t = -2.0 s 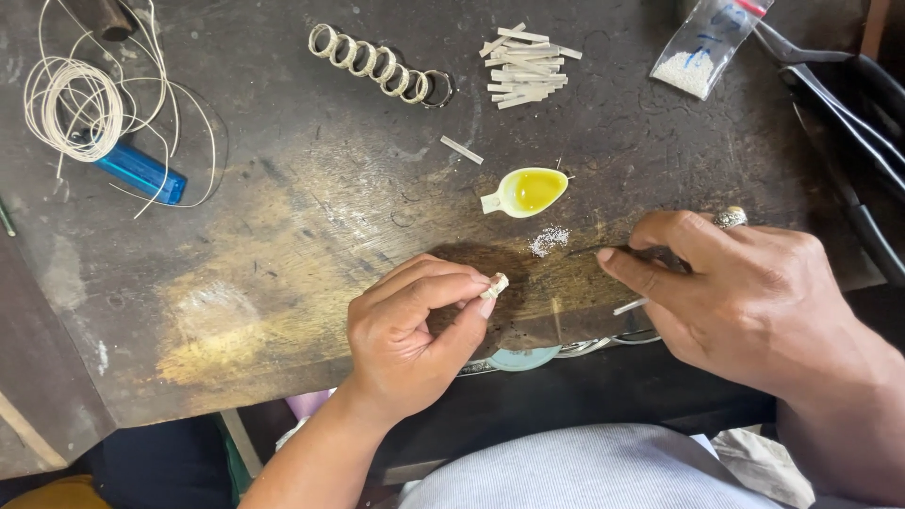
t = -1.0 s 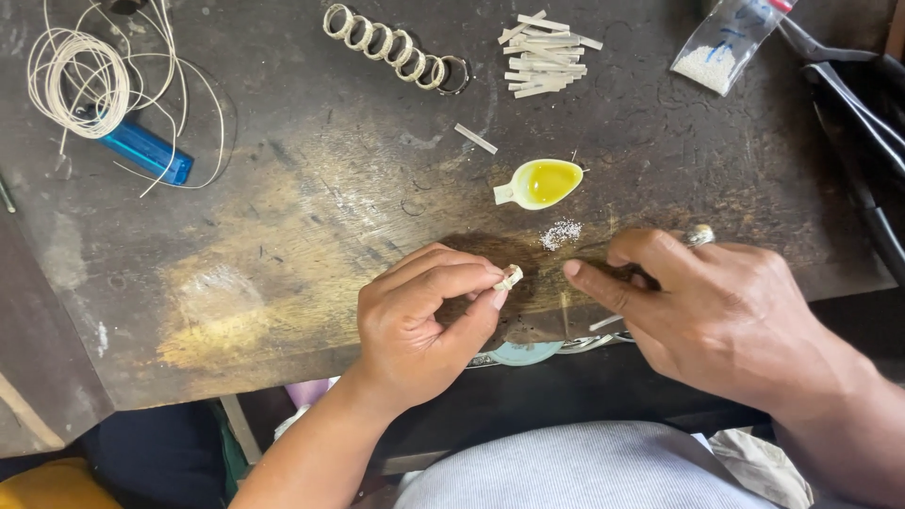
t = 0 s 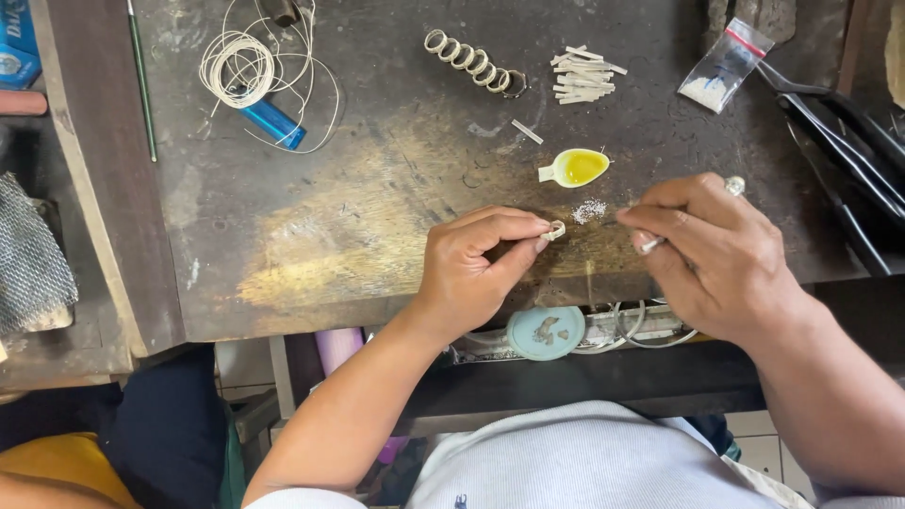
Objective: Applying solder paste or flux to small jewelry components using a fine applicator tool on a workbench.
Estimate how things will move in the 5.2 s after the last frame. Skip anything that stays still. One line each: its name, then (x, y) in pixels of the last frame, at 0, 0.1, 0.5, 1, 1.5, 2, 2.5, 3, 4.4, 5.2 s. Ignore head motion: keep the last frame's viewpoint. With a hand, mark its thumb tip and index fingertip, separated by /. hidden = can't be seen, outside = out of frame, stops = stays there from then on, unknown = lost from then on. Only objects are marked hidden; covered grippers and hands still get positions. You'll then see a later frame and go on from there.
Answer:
small silver ring: (554, 230) (557, 232) (546, 192) (551, 184) (551, 184) (556, 190) (564, 197) (566, 196) (565, 189) (557, 187)
thin brown brush with silver end: (655, 243) (685, 240) (692, 137) (680, 139) (675, 143) (689, 141) (662, 163) (652, 172) (673, 147) (650, 189)
left hand: (546, 237)/(548, 232) (547, 238)/(551, 231) (542, 208)/(545, 203) (548, 198)/(546, 196) (547, 194)/(544, 193) (548, 198)/(550, 194) (549, 207)/(561, 197) (553, 205)/(559, 199) (553, 201)/(557, 191) (546, 195)/(552, 191)
right hand: (641, 231)/(624, 213) (660, 245)/(629, 197) (670, 146)/(650, 139) (651, 143)/(657, 139) (646, 141)/(655, 138) (668, 134)/(667, 144) (646, 165)/(645, 174) (636, 176)/(634, 185) (645, 140)/(656, 141) (618, 186)/(631, 181)

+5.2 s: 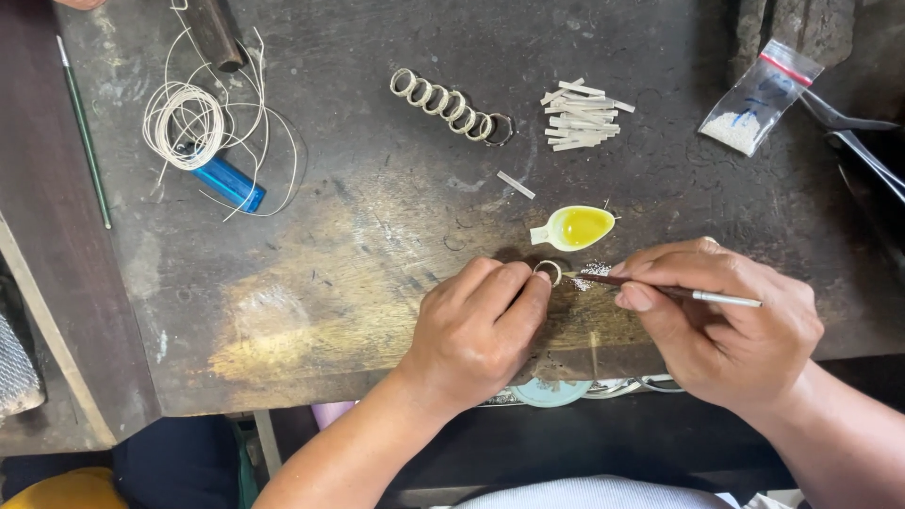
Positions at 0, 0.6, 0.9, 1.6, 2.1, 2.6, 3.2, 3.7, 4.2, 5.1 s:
thin brown brush with silver end: (662, 288) (655, 294) (656, 299) (698, 221) (704, 230) (653, 286) (648, 295) (666, 277) (702, 226) (696, 229)
left hand: (534, 284)/(542, 276) (534, 283)/(541, 275) (534, 283)/(540, 273) (541, 280)/(542, 287) (537, 277)/(540, 283) (524, 283)/(536, 276) (525, 282)/(536, 274) (528, 283)/(538, 275) (557, 292)/(549, 300) (556, 291)/(549, 298)
right hand: (621, 282)/(637, 274) (617, 282)/(633, 279) (616, 287)/(633, 284) (663, 215)/(678, 210) (670, 223)/(683, 221) (614, 278)/(629, 272) (610, 285)/(626, 281) (632, 271)/(650, 259) (692, 229)/(682, 216) (682, 222)/(682, 220)

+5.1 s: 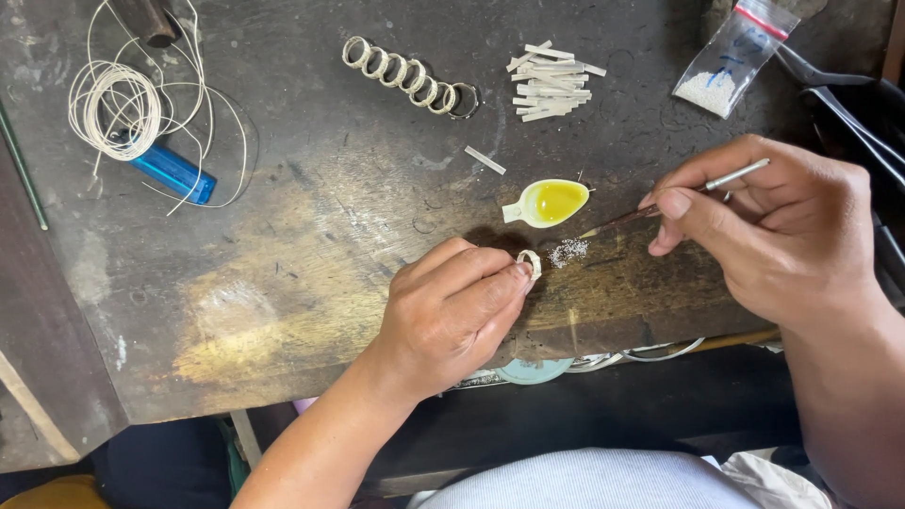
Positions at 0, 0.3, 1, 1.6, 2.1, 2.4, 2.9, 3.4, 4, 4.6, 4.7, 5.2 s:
thin brown brush with silver end: (673, 201) (680, 205) (646, 227) (647, 227) (651, 235) stops
right hand: (659, 194)/(658, 191) (669, 203)/(665, 192) (644, 233)/(640, 213) (646, 233)/(641, 215) (658, 237)/(653, 227) (653, 235)/(646, 225) (655, 234)/(647, 223) stops

